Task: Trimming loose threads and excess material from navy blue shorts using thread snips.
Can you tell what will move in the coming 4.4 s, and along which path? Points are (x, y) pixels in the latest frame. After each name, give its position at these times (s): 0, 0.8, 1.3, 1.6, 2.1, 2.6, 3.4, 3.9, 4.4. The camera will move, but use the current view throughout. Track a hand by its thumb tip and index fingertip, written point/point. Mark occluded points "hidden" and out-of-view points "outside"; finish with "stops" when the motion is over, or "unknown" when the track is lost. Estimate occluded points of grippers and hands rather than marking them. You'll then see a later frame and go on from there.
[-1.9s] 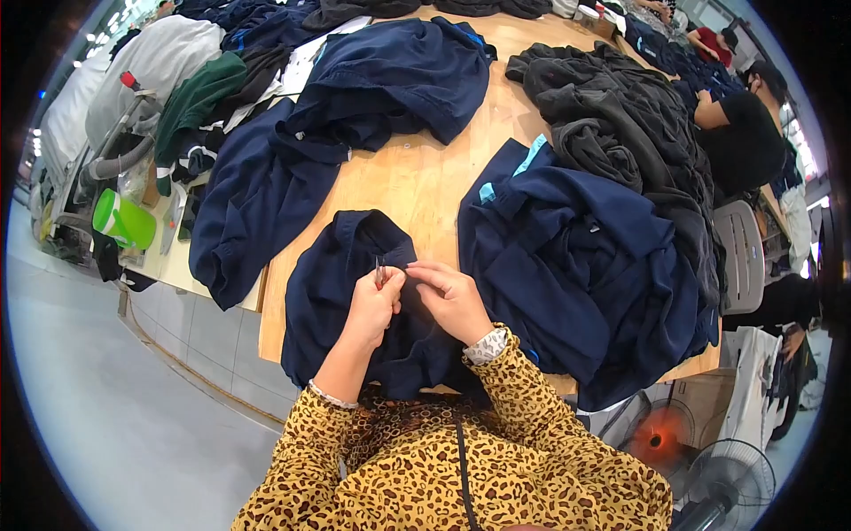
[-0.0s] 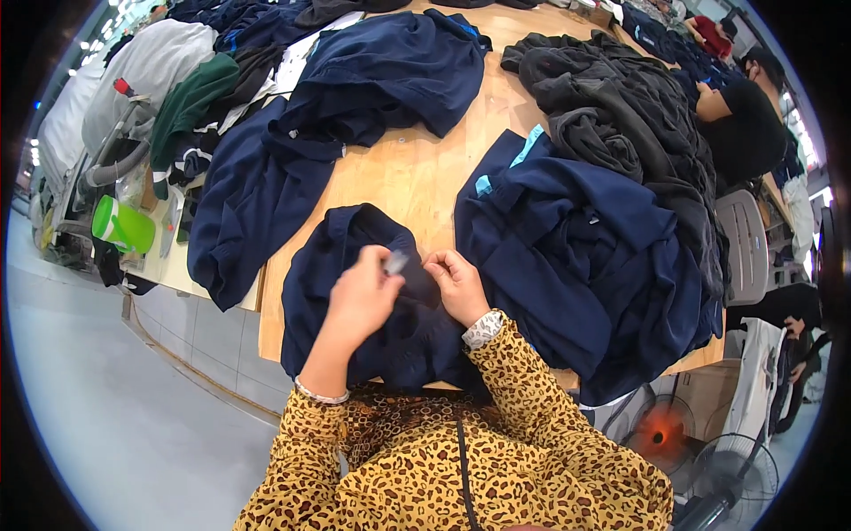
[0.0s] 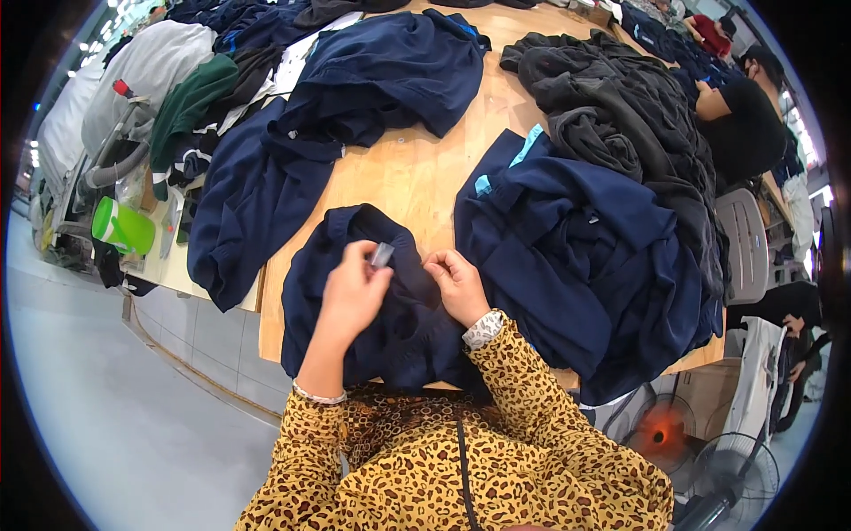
thread snips with red handle: (380, 256) (371, 256) (365, 251) (366, 247) (404, 261) (404, 255) (378, 265) (403, 262) (396, 268)
left hand: (391, 274)/(373, 253) (399, 259)/(385, 231) (395, 257)/(388, 240) (393, 251)/(386, 239) (406, 277)/(392, 257) (405, 273)/(393, 252) (396, 251)/(398, 257) (416, 256)/(408, 254) (411, 257)/(404, 261)
right hand: (430, 264)/(429, 266) (406, 255)/(403, 250) (406, 264)/(407, 251) (422, 245)/(423, 247) (428, 241)/(423, 243) (428, 239)/(422, 243) (420, 251)/(415, 242) (425, 251)/(417, 245) (417, 267)/(414, 254)

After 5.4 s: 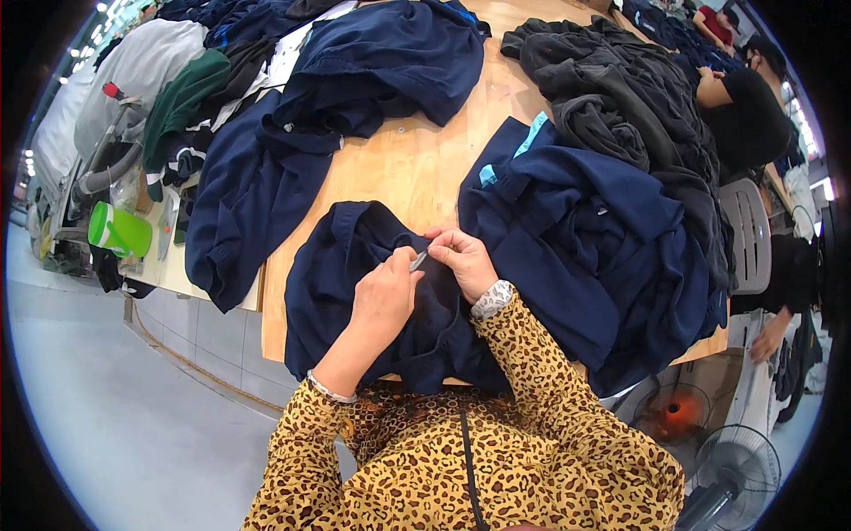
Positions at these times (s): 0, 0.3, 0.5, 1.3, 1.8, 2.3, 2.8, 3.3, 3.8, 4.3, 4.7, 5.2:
navy shorts with bright blue stripes: (380, 299) (381, 299) (385, 298) (379, 307) (380, 310) (404, 315) (412, 311) (399, 300) (400, 310) stops
thread snips with red handle: (416, 262) (408, 261) (383, 244) (388, 270) (390, 269) (352, 246) (369, 304) (386, 354) (386, 370) (406, 387) (422, 287) (380, 283)
left hand: (420, 273)/(409, 259) (412, 271)/(397, 253) (399, 255)/(383, 236) (406, 283)/(378, 265) (402, 284)/(386, 267) (382, 243)/(375, 234) (379, 247)/(378, 233) (399, 360)/(395, 344) (385, 357)/(392, 351) (403, 374)/(411, 371) (432, 290)/(414, 293) (407, 288)/(407, 293)
right hand: (431, 248)/(431, 250) (428, 249)/(428, 245) (430, 249)/(436, 228) (406, 268)/(421, 218) (408, 275)/(418, 225) (475, 266)/(471, 247) (546, 336)/(547, 323) (424, 331)/(426, 327) (476, 325)/(480, 322) (479, 332)/(481, 330) (481, 285)/(489, 272) (452, 286)/(451, 260)

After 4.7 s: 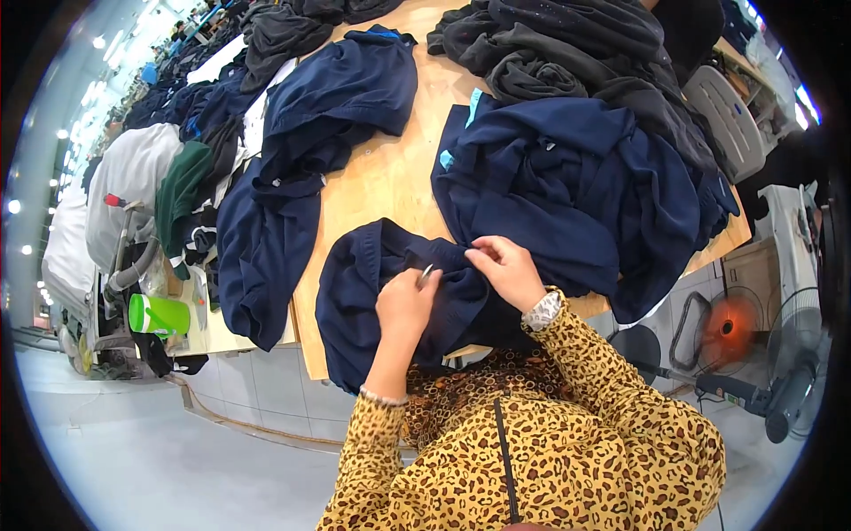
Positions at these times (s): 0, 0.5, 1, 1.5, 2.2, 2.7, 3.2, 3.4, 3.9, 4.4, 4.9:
thread snips with red handle: (424, 276) (383, 282) (399, 272) (424, 274) (420, 274) (416, 271) (359, 269) (325, 277) hidden hidden hidden
left hand: (433, 275)/(420, 284) (407, 279)/(409, 284) (419, 264)/(417, 266) (429, 286)/(417, 272) (425, 287)/(410, 273) (427, 269)/(417, 262) (381, 256)/(387, 264) (354, 256)/(351, 255) (389, 269)/(388, 269) (423, 324)/(421, 324) (455, 292)/(455, 296)
right hand: (472, 255)/(478, 243) (447, 265)/(438, 242) (431, 256)/(432, 254) (436, 250)/(439, 252) (439, 245)/(443, 246) (431, 256)/(423, 235) (436, 255)/(422, 239) (440, 253)/(427, 229) (454, 245)/(445, 224) (465, 291)/(465, 307) (467, 252)/(465, 235)

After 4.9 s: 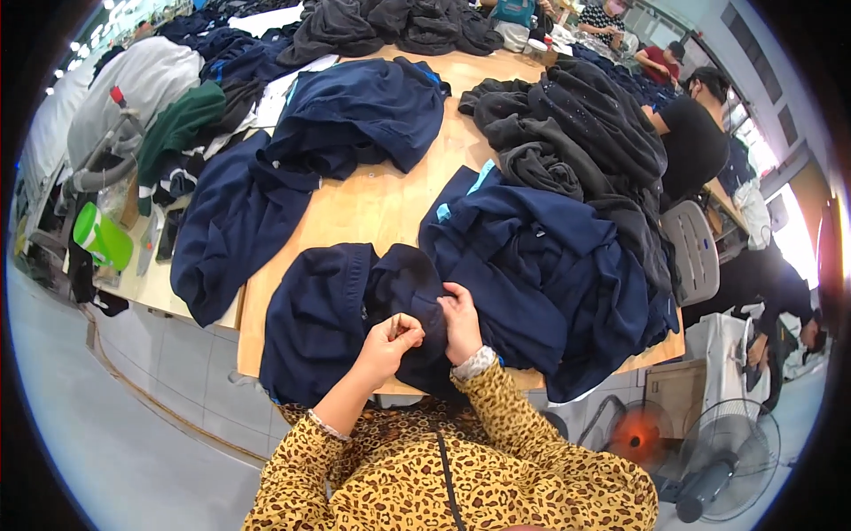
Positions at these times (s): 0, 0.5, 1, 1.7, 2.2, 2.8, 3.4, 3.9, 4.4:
navy shorts with bright blue stripes: (362, 323) (356, 324) (358, 325) (366, 322) (365, 322) (389, 324) (379, 318) (381, 322) (375, 318)
thread snips with red handle: hidden hidden (424, 344) (433, 328) (430, 326) (339, 287) (307, 326) (254, 313) (288, 315)
left hand: (418, 329)/(417, 332) (425, 332)/(424, 332) (414, 340)/(416, 331) (432, 339)/(422, 320) (427, 337)/(420, 319) (355, 295)/(340, 280) (301, 294)/(308, 292) (261, 306)/(274, 293) (294, 306)/(309, 295)
right hand: (435, 297)/(437, 282) (439, 330)/(435, 318) (456, 316)/(450, 319) (454, 308)/(447, 313) (443, 308)/(439, 315) (485, 383)/(491, 391) (470, 299)/(455, 304) (497, 296)/(483, 300) (491, 299)/(479, 302)

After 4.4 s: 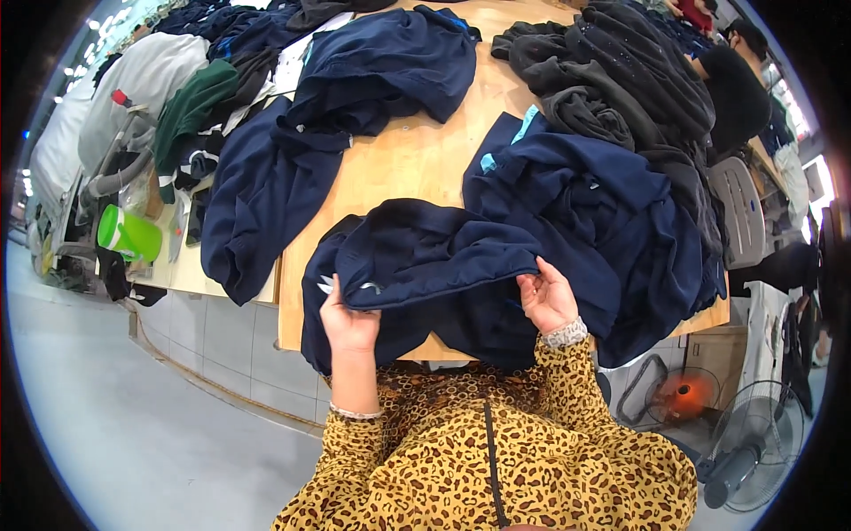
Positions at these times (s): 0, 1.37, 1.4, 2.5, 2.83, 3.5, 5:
navy shorts with bright blue stripes: (419, 281) (427, 277) (426, 278) (421, 306) (434, 299) (419, 291) (414, 289)
thread snips with red handle: (326, 285) (340, 306) (356, 311) hidden hidden hidden (336, 287)
left hand: (331, 275)/(346, 262) (362, 293)/(353, 286) (374, 293)/(361, 284) (371, 292)/(368, 271) (390, 279)/(390, 262) (333, 253)/(341, 249) (345, 268)/(326, 260)
right hand: (541, 257)/(528, 260) (459, 286)/(449, 290) (460, 287)/(451, 289) (447, 247)/(430, 243) (488, 249)/(475, 245) (464, 258)/(464, 231) (491, 188)/(480, 199)

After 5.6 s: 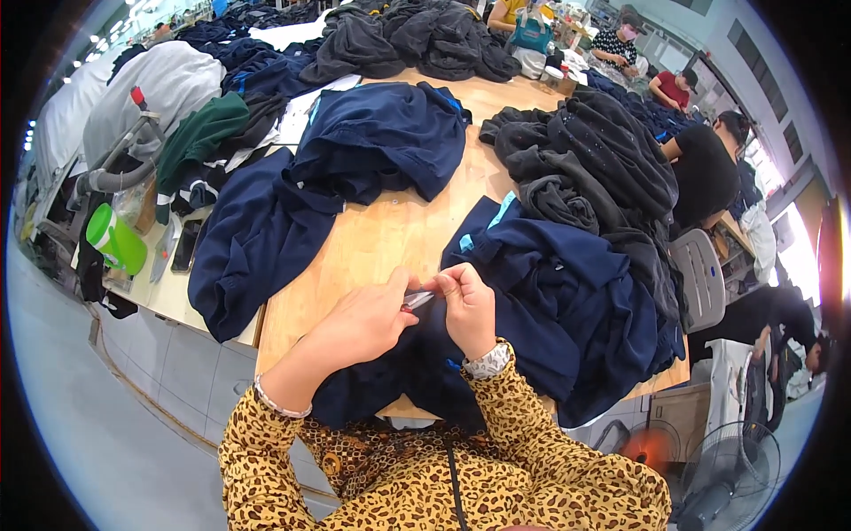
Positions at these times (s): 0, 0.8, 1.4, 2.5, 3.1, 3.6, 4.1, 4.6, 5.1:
navy shorts with bright blue stripes: (396, 361) (393, 350) (401, 346) (415, 350) (415, 347) (417, 349) (415, 346) stops
thread snips with red handle: (416, 300) (361, 323) (325, 338) (431, 323) (432, 335) (435, 333) (467, 365) (444, 341) (460, 348)
left hand: (410, 317)/(410, 285) (346, 320)/(340, 307) (330, 348)/(324, 333) (446, 331)/(441, 313) (455, 330)/(453, 320) (463, 334)/(460, 340) (470, 353)/(472, 350) (447, 353)/(443, 325) (460, 359)/(456, 343)
right hand: (441, 272)/(441, 280) (443, 237)/(430, 252) (446, 277)/(446, 264) (488, 338)/(508, 313) (486, 344)/(491, 317) (480, 354)/(483, 331) (467, 353)/(468, 336) (479, 334)/(475, 338) (475, 338)/(473, 341)

